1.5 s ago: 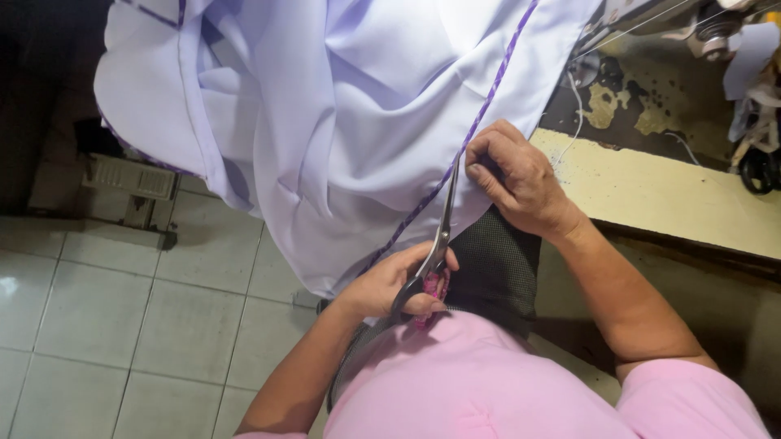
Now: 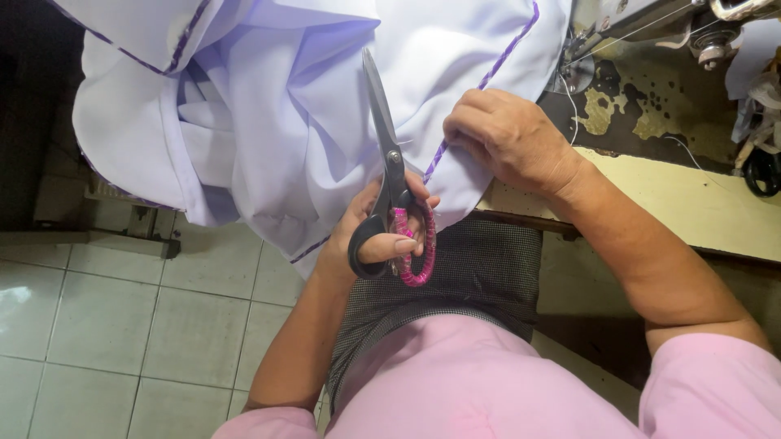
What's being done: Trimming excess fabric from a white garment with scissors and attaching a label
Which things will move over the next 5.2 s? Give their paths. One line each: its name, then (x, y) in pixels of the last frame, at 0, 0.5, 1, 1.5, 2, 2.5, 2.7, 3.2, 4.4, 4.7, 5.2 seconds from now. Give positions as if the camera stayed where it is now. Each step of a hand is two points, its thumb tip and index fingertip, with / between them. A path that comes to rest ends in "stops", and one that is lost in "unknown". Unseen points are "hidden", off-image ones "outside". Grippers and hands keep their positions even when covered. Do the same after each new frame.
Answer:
scissors with pink and black handles: (394, 177) (396, 177) (400, 186) (439, 258) (440, 255) (448, 245) (450, 244) (450, 243) (451, 230) (462, 222) (462, 214)
white garment with purple trim: (317, 122) (317, 123) (315, 119) (328, 126) (331, 121) (330, 123) (331, 121) (331, 119) (330, 117) (331, 113) (335, 108)
left hand: (414, 247)/(426, 192) (417, 243)/(425, 193) (423, 257)/(431, 200) (441, 316)/(457, 278) (436, 316)/(457, 280) (445, 307)/(468, 271) (448, 303)/(468, 269) (448, 304)/(467, 267) (450, 289)/(472, 251) (458, 281)/(483, 246) (463, 271)/(483, 237)
right hand: (445, 138)/(455, 136) (445, 140)/(447, 139) (448, 128)/(450, 127) (464, 124)/(462, 128) (489, 103)/(482, 91) (465, 136)/(466, 129) (472, 122)/(473, 118) (474, 131)/(461, 113) (472, 115)/(473, 117) (480, 111)/(482, 111) (494, 103)/(494, 100)

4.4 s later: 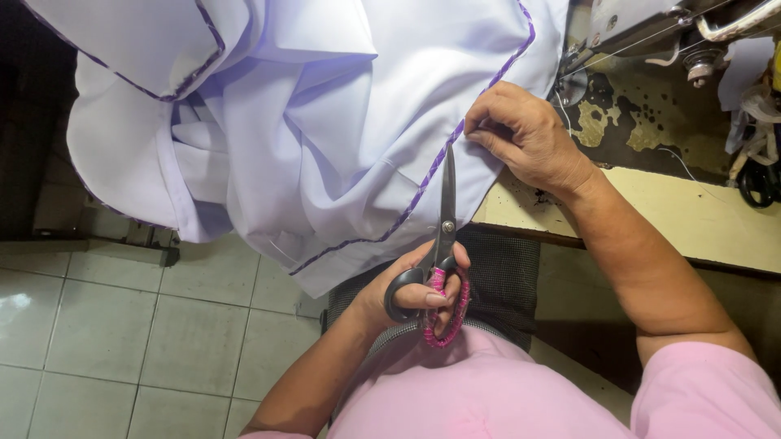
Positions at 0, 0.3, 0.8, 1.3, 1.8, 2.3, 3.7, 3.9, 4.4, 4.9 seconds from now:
scissors with pink and black handles: (445, 241) (456, 234) (457, 226) (441, 237) (393, 147) (384, 144) (472, 226) (474, 222) (475, 216) (454, 252)
white garment with purple trim: (323, 132) (324, 128) (327, 125) (319, 112) (308, 112) (298, 135) (333, 117) stops
left hand: (445, 300)/(468, 262) (452, 294)/(478, 257) (458, 283)/(478, 248) (446, 326)/(469, 279) (414, 231)/(426, 169) (407, 221)/(419, 163) (469, 291)/(493, 256) (469, 283)/(494, 249) (477, 275)/(494, 241) (445, 314)/(471, 280)
right hand: (465, 127)/(466, 129) (473, 124)/(476, 124) (486, 116)/(487, 113) (514, 222)/(501, 190) (411, 275)/(394, 242) (532, 191)/(533, 164) (491, 98)/(490, 101) (491, 99)/(490, 102) (495, 101)/(492, 103) (470, 132)/(472, 125)

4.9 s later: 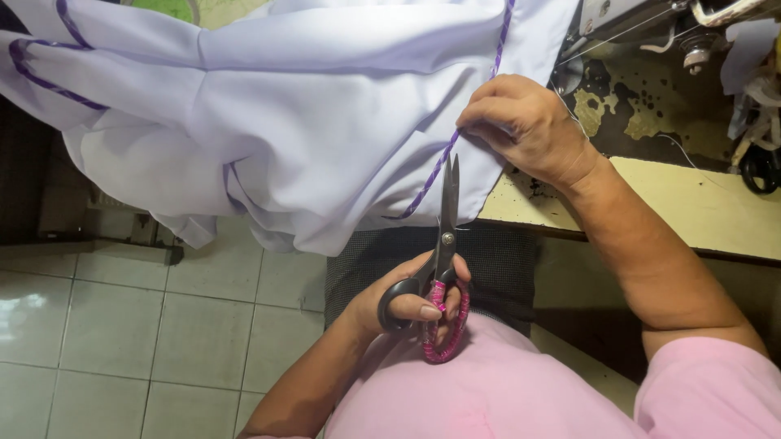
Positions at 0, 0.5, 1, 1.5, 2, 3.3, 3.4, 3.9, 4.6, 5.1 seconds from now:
scissors with pink and black handles: (445, 252) (439, 251) (439, 251) (438, 251) (449, 240) (452, 237) (455, 232) (457, 227) (437, 265) (432, 262)
left hand: (437, 314)/(463, 279) (429, 315)/(461, 277) (429, 313)/(460, 276) (428, 313)/(459, 276) (439, 298)/(465, 264) (446, 297)/(473, 261) (451, 295)/(478, 257) (451, 286)/(475, 252) (436, 338)/(461, 294) (426, 329)/(454, 288)
right hand: (460, 129)/(461, 123) (463, 126)/(453, 131) (459, 121)/(458, 126) (464, 121)/(469, 122) (481, 111)/(480, 113) (471, 118)/(467, 120) (473, 119)/(471, 120) (478, 120)/(478, 122) (465, 143)/(467, 139) (458, 143)/(453, 146)

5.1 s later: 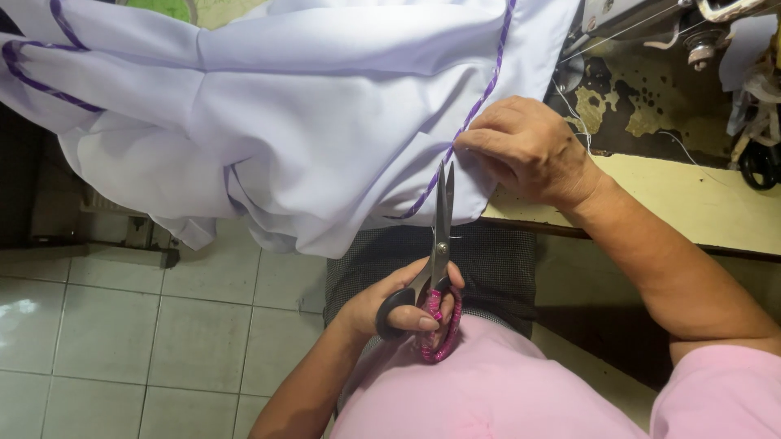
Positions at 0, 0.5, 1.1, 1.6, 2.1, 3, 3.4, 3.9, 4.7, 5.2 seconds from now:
scissors with pink and black handles: (439, 261) (439, 259) (443, 256) (443, 256) (440, 255) (449, 243) (449, 241) (407, 240) (417, 123) (534, 246)
white garment with purple trim: (317, 124) (315, 123) (316, 122) (317, 123) (317, 121) (318, 123) (317, 123) (313, 124) (375, 125) (371, 140)
left hand: (435, 329)/(461, 287) (435, 328)/(460, 286) (435, 327)/(462, 285) (436, 327)/(461, 285) (434, 327)/(461, 285) (438, 311)/(465, 273) (434, 304)/(465, 268) (409, 322)/(434, 270) (432, 203)/(437, 157) (472, 339)/(496, 256)
right hand: (464, 140)/(459, 144) (464, 128)/(467, 147) (459, 138)/(464, 140) (477, 130)/(481, 129) (466, 133)/(466, 142) (469, 144)/(469, 142) (469, 144)/(470, 145) (449, 186)/(452, 139) (475, 85)/(472, 53) (434, 143)/(457, 97)

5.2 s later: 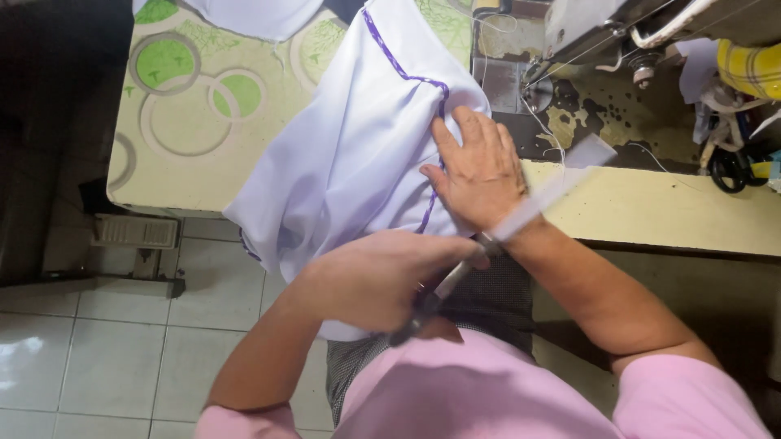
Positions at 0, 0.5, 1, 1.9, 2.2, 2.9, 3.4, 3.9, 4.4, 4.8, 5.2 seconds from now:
scissors with pink and black handles: (488, 246) (588, 194) (596, 144) (605, 146) (605, 146) (605, 146) (605, 146) (605, 146) (617, 114) (614, 111) (582, 174)
white garment with purple trim: (360, 165) (352, 158) (357, 166) (365, 190) (191, 260) (436, 264) (450, 211) (453, 205) (434, 181) (425, 177) (417, 187)
left hand: (452, 340)/(473, 263) (595, 164)/(590, 167) (585, 159)/(586, 143) (361, 30)/(353, 23) outside (236, 65)/(224, 82) (344, 69)/(322, 79) (368, 68)/(358, 51) (587, 123)/(596, 133) (709, 144)/(743, 132) (669, 212)/(689, 195)
right hand: (417, 164)/(437, 122) (427, 172)/(434, 133) (423, 175)/(432, 130) (421, 193)/(443, 134) (345, 287)/(344, 227) outside (647, 157)/(655, 159) (512, 218)/(511, 195) (519, 232)/(509, 222) (512, 234)/(499, 226) (510, 259)/(517, 234)

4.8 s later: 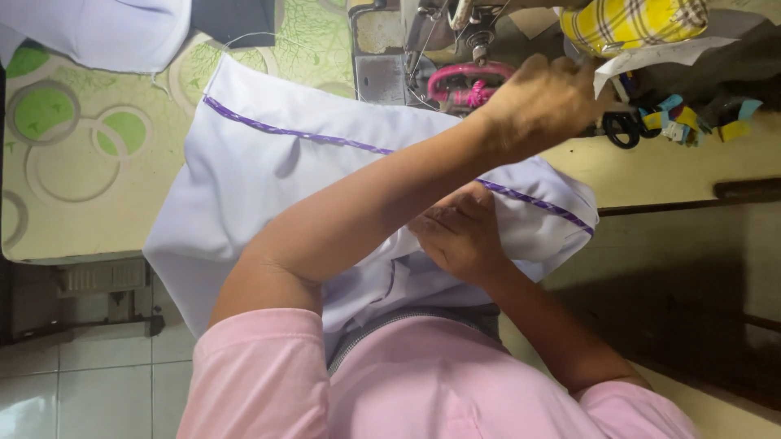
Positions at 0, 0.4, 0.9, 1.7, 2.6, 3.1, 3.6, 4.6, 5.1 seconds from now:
scissors with pink and black handles: (500, 88) (452, 157) (339, 219) (320, 224) stops
white garment with purple trim: (323, 183) (328, 192) (351, 185) (330, 184) (331, 181) (326, 182) (330, 181) stops
left hand: (591, 106)/(619, 89) (540, 181)/(553, 162) (388, 217)/(397, 171) (391, 213)/(409, 164) (395, 211)/(389, 156) (396, 215)/(389, 156) (399, 212)/(412, 163) (403, 211)/(405, 161) (405, 212)/(406, 162)
right hand: (420, 224)/(405, 218) (434, 247)/(434, 222) (430, 224)/(423, 211) (424, 161)/(423, 157) (429, 147)/(427, 144) (426, 141)/(425, 141) (455, 149)/(440, 152) (504, 96)/(504, 99) (441, 164)/(445, 162)

